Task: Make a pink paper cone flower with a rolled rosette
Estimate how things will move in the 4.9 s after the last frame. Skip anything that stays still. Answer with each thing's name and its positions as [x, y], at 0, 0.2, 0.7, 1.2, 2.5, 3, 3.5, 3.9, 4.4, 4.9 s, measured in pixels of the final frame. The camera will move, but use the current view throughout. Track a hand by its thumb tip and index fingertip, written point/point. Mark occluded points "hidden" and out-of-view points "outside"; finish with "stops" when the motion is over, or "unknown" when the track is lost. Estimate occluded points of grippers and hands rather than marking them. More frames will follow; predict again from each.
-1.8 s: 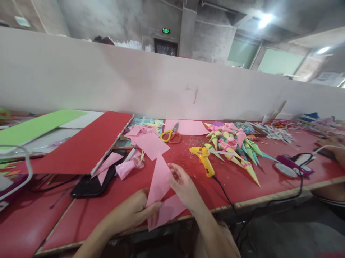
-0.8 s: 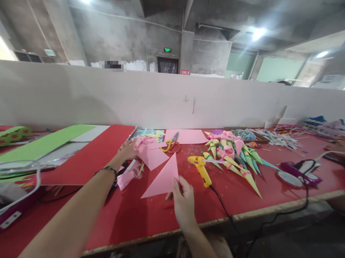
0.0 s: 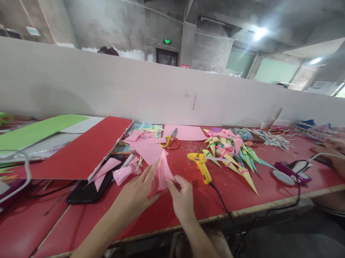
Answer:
pink origami paper triangle: [163, 173] [163, 174] [167, 179] [168, 185] [158, 198] [164, 201] stops
left hand: [161, 189]/[160, 162] [160, 189]/[157, 163] [164, 194]/[162, 167] [163, 197]/[165, 169] [147, 190]/[155, 187] [151, 240]/[161, 199] [154, 206]/[153, 215] [148, 201]/[149, 209] [148, 201]/[148, 205] [148, 207]/[158, 195]
right hand: [169, 178]/[173, 192] [166, 180]/[172, 193] [168, 181]/[176, 194] [165, 186]/[178, 200] [172, 199]/[162, 198] [176, 204]/[171, 209] [177, 200]/[178, 209] [179, 196]/[183, 206] [179, 195]/[181, 202] [178, 192]/[181, 200]

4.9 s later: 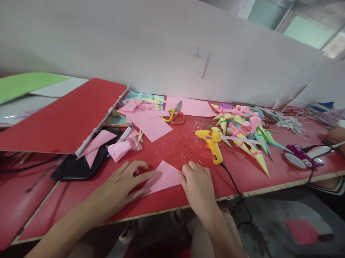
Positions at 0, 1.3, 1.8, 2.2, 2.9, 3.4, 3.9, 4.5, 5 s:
pink origami paper triangle: [163, 177] [162, 179] [162, 178] [155, 176] [163, 163] [155, 164] [157, 153] [157, 155] [157, 157]
left hand: [147, 185]/[158, 172] [139, 195]/[158, 173] [136, 199]/[157, 171] [135, 192]/[155, 159] [139, 163]/[145, 163] [142, 164]/[129, 169] [154, 159]/[154, 156] [160, 166]/[160, 163] [160, 167]/[160, 161]
right hand: [181, 171]/[183, 178] [176, 195]/[172, 189] [192, 182]/[187, 176] [156, 186]/[165, 166] [180, 171]/[162, 167] [176, 167]/[174, 170] [175, 164]/[177, 155] [164, 168]/[160, 164] [164, 170]/[160, 164]

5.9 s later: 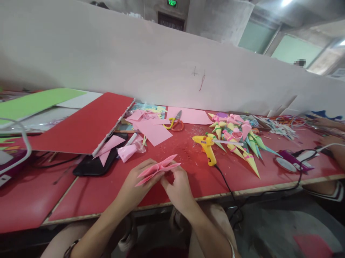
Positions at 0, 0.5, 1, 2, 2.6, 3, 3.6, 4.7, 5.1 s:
left hand: [163, 171]/[162, 175] [164, 174]/[166, 181] [163, 168]/[165, 172] [159, 165]/[158, 168] [156, 163]/[155, 171] [161, 169]/[161, 176] [160, 172]/[149, 186] [151, 167]/[146, 191] unknown
right hand: [161, 175]/[157, 171] [167, 166]/[163, 167] [169, 164]/[162, 168] [167, 165]/[162, 167] [165, 167]/[161, 169] [164, 170]/[162, 172] [168, 168]/[167, 169] [164, 169]/[163, 174] [155, 190]/[156, 159]

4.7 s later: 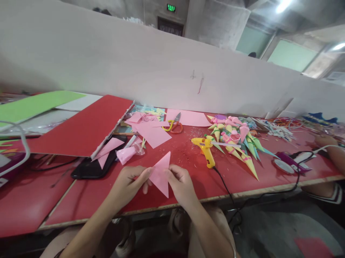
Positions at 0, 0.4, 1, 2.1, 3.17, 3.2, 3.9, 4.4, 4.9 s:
pink origami paper triangle: [161, 173] [158, 169] [157, 172] [165, 174] [157, 171] [157, 171] [162, 169] stops
right hand: [164, 171]/[162, 177] [154, 193]/[155, 162] [155, 189]/[154, 164] [163, 174]/[164, 169] [160, 181]/[153, 179] [160, 180]/[154, 180] [164, 174]/[165, 166] [165, 171]/[163, 183] [163, 173]/[163, 180]

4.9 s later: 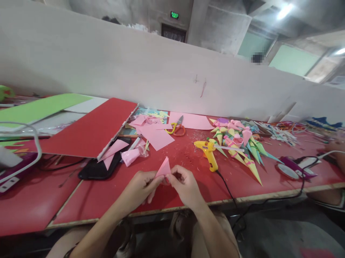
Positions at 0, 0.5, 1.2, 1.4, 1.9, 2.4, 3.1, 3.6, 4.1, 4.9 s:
pink origami paper triangle: [164, 169] [168, 181] [165, 183] [165, 181] [158, 175] [155, 177] [154, 176] [156, 173] [167, 163] [174, 147]
left hand: [165, 176]/[160, 190] [165, 180]/[154, 203] [167, 180]/[162, 196] [165, 177]/[160, 194] [154, 170]/[149, 189] [154, 170]/[153, 179] [151, 169]/[155, 174] [155, 168]/[151, 181] [152, 164]/[149, 169] [151, 140]/[158, 141]
right hand: [167, 175]/[168, 182] [158, 188]/[157, 197] [168, 173]/[166, 193] [167, 175]/[168, 186] [170, 172]/[168, 189] [161, 180]/[158, 190] [159, 180]/[159, 188] [160, 178]/[157, 188] [172, 169]/[163, 180] [169, 172]/[166, 166]

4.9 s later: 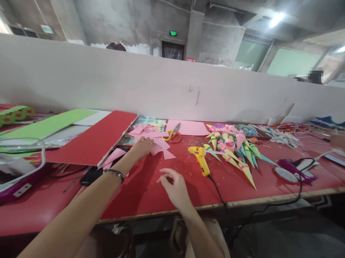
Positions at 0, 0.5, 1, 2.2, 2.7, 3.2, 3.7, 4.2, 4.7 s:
rectangular pink paper sheet: [158, 145] [151, 140] [152, 180] [166, 187] stops
left hand: [147, 148]/[154, 149] [145, 133]/[155, 128] [130, 188]/[150, 181] [155, 193]/[160, 181] [157, 199]/[161, 182] [160, 200]/[159, 177] [158, 200]/[160, 176] [158, 201]/[160, 176] [158, 205]/[159, 178]
right hand: [161, 178]/[158, 172] [164, 178]/[163, 170] [169, 181]/[159, 176] [180, 199]/[172, 199] [171, 185]/[172, 192] [165, 179]/[170, 182] [165, 178]/[168, 180] stops

